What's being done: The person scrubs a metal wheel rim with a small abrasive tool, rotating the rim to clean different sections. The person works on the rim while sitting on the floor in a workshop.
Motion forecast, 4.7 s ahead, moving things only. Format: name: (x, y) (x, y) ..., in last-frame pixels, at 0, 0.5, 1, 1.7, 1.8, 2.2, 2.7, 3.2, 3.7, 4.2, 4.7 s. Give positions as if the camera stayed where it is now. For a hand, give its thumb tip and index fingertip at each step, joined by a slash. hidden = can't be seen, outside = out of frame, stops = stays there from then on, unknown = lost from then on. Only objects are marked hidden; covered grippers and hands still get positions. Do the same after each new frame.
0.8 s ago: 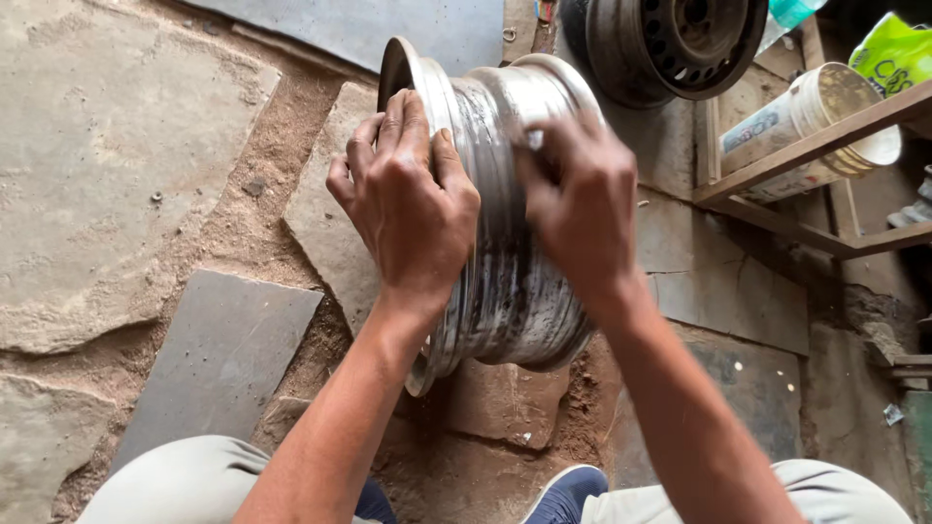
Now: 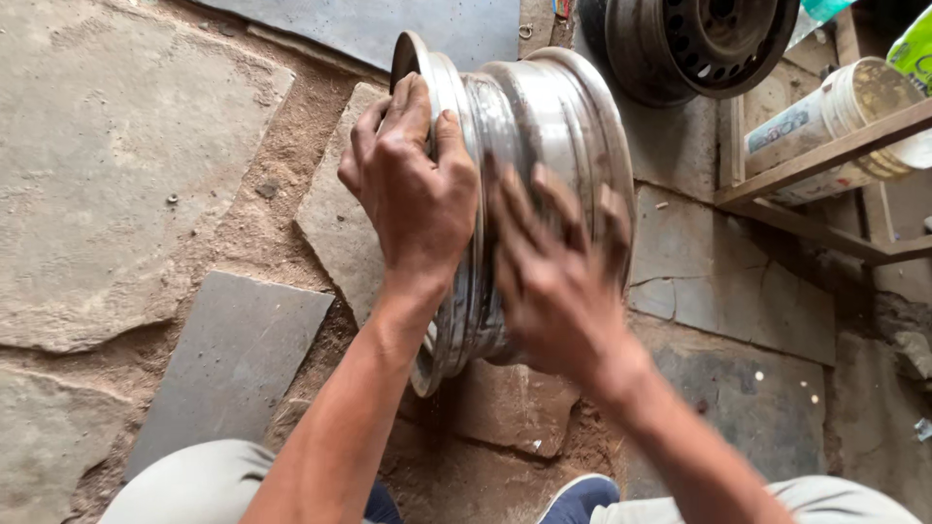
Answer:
small dark sandpaper piece: (498, 186) hidden hidden (491, 131) (492, 134) (494, 148) (496, 164) (486, 193) (483, 165) (495, 185) (508, 207)
left hand: (446, 121)/(416, 88) (442, 109)/(415, 73) (435, 109)/(408, 74) (438, 118)/(409, 82) (437, 127)/(411, 92) (435, 100)/(405, 65) (438, 102)/(408, 71) (428, 82)/(400, 54) (428, 91)/(395, 57) (429, 97)/(406, 66) (434, 100)/(407, 70)
right hand: (505, 236)/(500, 175) (504, 206)/(482, 152) (496, 207)/(485, 142) (493, 163)/(489, 118) (477, 93)/(473, 79) (490, 212)/(503, 161) (496, 207)/(499, 162) (490, 250)/(487, 196) (482, 221)/(471, 155) (483, 253)/(501, 195) (485, 265)/(514, 210)

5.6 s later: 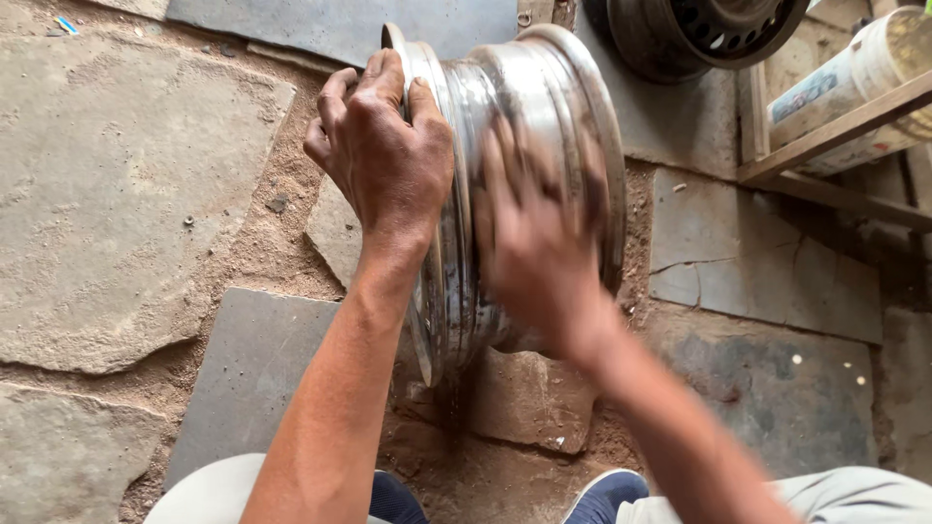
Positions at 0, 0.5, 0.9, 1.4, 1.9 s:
small dark sandpaper piece: (492, 140) (473, 137) (455, 83) (514, 187) (491, 158)
right hand: (500, 192)/(485, 131) (479, 172)/(464, 123) (466, 118)/(459, 90) (495, 212)/(506, 208) (486, 175)/(493, 181)

